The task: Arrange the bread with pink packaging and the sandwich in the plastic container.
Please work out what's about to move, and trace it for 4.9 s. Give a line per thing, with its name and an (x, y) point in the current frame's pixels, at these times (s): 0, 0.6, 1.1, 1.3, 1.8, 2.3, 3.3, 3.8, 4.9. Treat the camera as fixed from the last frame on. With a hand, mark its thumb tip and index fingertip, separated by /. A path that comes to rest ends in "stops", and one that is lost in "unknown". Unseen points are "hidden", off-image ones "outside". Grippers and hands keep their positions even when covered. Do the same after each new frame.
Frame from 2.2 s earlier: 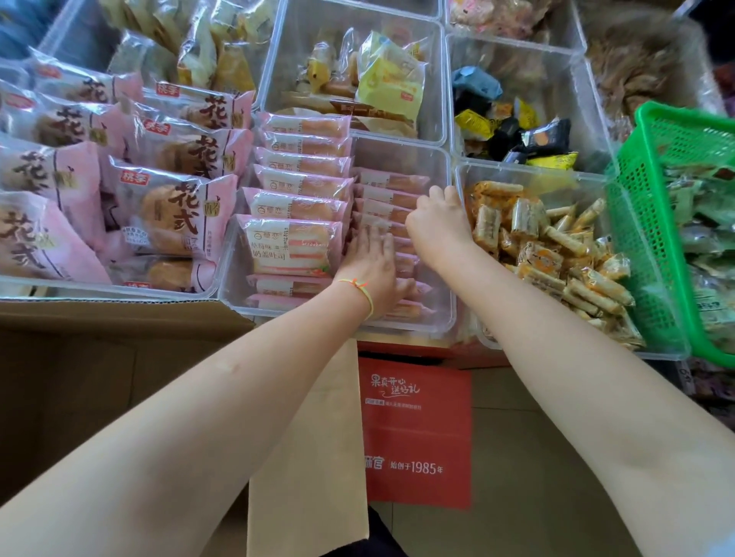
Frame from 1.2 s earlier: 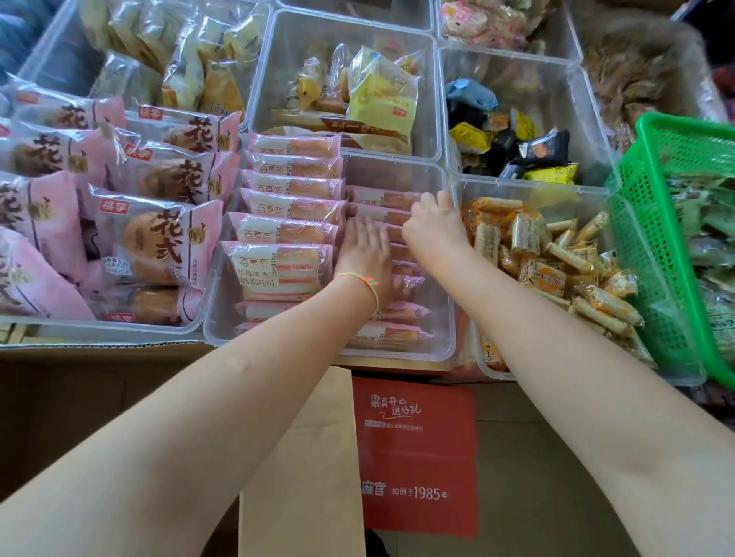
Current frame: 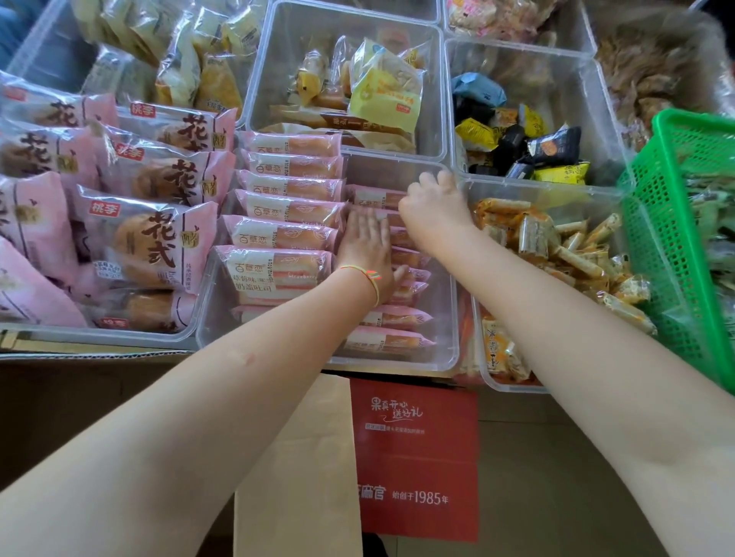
pink-wrapped sandwich: (273, 273) (275, 277) (277, 281) (286, 280) (288, 275) (289, 276) (290, 276) (281, 277) (281, 277)
left hand: (404, 257)/(379, 208) (297, 273)/(273, 186) (261, 287)/(293, 176) (278, 299)/(311, 191) (286, 292)/(315, 194) (295, 295)/(313, 184) (299, 286)/(311, 185) (292, 202)/(272, 161) (229, 185)/(239, 180)
right hand: (422, 213)/(413, 204) (294, 269)/(312, 198) (292, 284)/(368, 198) (260, 297)/(335, 214) (363, 183)/(365, 185) (333, 155)/(332, 170) (305, 161)/(318, 141) (348, 180)/(343, 170) (316, 211)/(332, 212)

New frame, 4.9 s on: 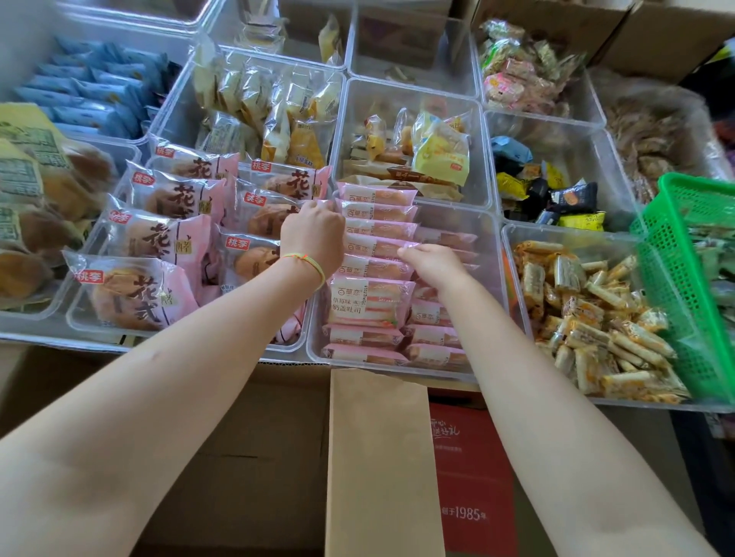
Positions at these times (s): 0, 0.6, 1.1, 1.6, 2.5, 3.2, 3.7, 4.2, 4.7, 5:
left hand: (332, 227)/(335, 223) (335, 263)/(337, 248) (339, 251)/(339, 243) (332, 284)/(327, 280) (322, 274)/(324, 277) (330, 343)/(333, 320) (324, 337)/(324, 333) (334, 326)/(339, 319) stops
right hand: (399, 249)/(405, 250) (386, 275)/(401, 273) (408, 272)/(412, 268) (377, 313)/(396, 299) (417, 314)/(421, 305) (414, 349)/(410, 349) (393, 336)/(389, 336) (414, 327)/(410, 323) (428, 328)/(418, 329) (427, 329)/(421, 329)

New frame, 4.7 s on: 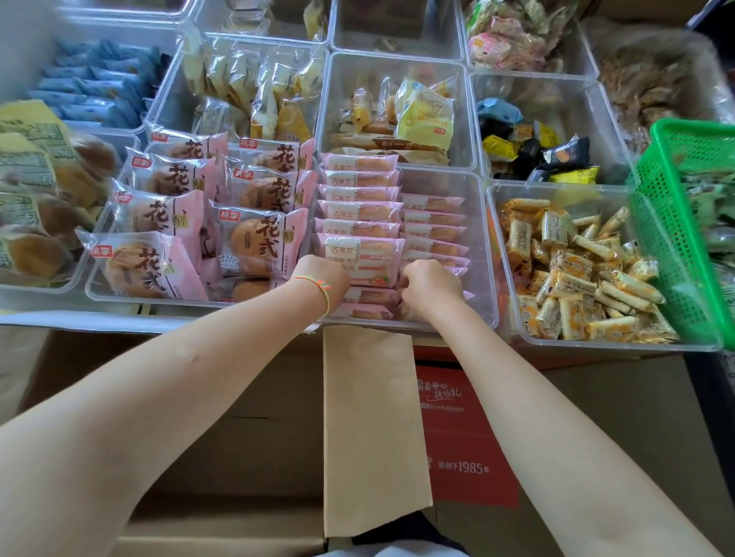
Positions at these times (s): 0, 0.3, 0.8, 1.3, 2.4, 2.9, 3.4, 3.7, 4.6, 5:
left hand: (326, 280)/(330, 282) (323, 284)/(327, 284) (339, 263)/(326, 272) (359, 281)/(386, 204) (378, 277)/(404, 210) (385, 265)/(413, 213) (397, 270)/(398, 197) (400, 270)/(399, 195) (439, 281)/(422, 270) (414, 275)/(397, 266)
right hand: (414, 287)/(405, 288) (413, 288)/(407, 288) (394, 275)/(399, 281) (417, 304)/(422, 305) (435, 276)/(416, 272) (421, 290)/(411, 279) (415, 273)/(405, 251) (415, 255)/(409, 227) (447, 251)/(440, 246) (454, 245)/(446, 245)

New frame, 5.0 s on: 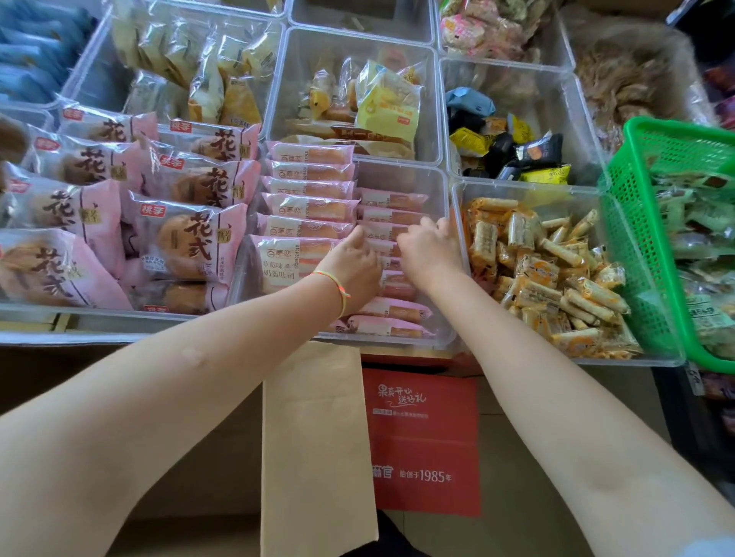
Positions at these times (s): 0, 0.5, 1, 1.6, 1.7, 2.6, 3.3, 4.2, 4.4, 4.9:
left hand: (369, 280)/(352, 269) (362, 278)/(351, 280) (333, 284)/(344, 185) (334, 281)/(344, 185) (334, 283)/(346, 185) (364, 292)/(367, 269) (377, 237)/(369, 227) (371, 246)/(373, 236) (372, 259)/(373, 245) (369, 259)/(370, 253)
right hand: (414, 247)/(406, 246) (424, 251)/(420, 240) (383, 249)/(382, 240) (369, 215)/(368, 191) (365, 229)/(357, 205) (418, 277)/(406, 270) (424, 248)/(419, 234) (426, 251)/(418, 239) (416, 263)/(418, 255) (422, 269)/(416, 254)

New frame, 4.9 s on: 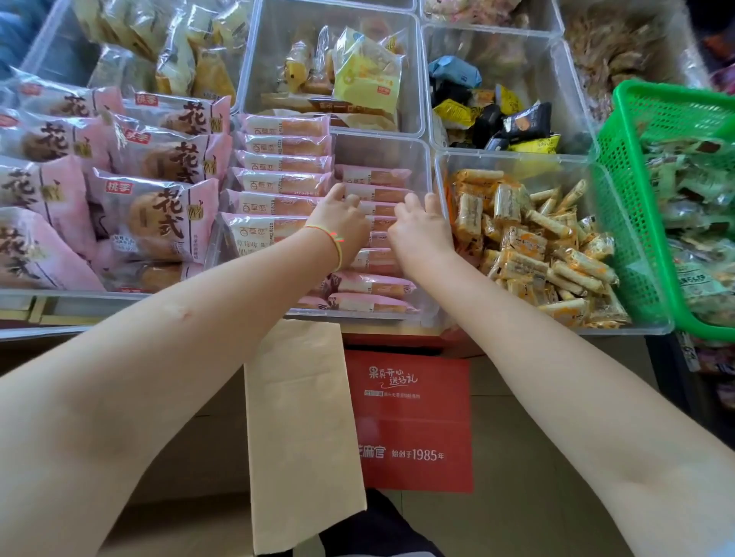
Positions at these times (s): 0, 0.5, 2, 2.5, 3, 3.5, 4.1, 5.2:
pink-wrapped sandwich: (265, 234) (265, 234) (265, 234) (265, 234) (265, 234) (276, 244) stops
left hand: (349, 234)/(351, 229) (334, 265)/(347, 267) (389, 274)/(376, 234) (392, 277)/(387, 243) (374, 241)/(374, 227) (274, 223)/(275, 155) (280, 262)/(303, 164) (304, 259)/(294, 154)
right hand: (405, 244)/(399, 229) (405, 271)/(398, 264) (393, 257)/(383, 232) (393, 239)/(384, 223) (385, 228)/(377, 197) (321, 158)/(329, 171) (336, 164)/(339, 154) (276, 131)/(280, 118)

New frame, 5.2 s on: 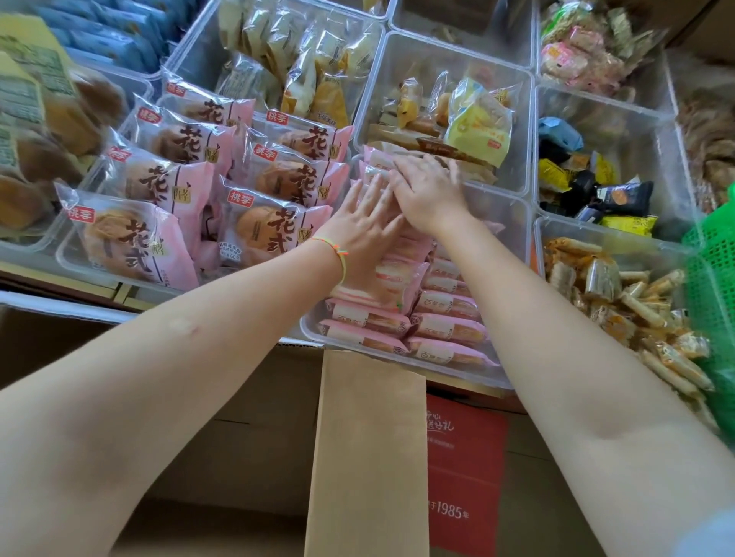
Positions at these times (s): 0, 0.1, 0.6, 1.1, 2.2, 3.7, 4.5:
pink-wrapped round bread: (126, 239) (126, 239) (126, 239) (126, 239) (147, 242) (187, 245) (200, 251)
pink-wrapped sandwich: (381, 280) (380, 281) (366, 276) stops
left hand: (396, 300)/(408, 196) (397, 296)/(400, 186) (353, 298)/(372, 180) (303, 282)/(302, 215) (4, 250)/(23, 270) (57, 199)/(65, 206) (159, 266)/(171, 157)
right hand: (395, 170)/(395, 155) (386, 169)/(392, 159) (372, 221)/(397, 184) (337, 253)/(371, 207) (139, 252)/(140, 255) (203, 226)/(197, 220) (175, 182)/(175, 146)

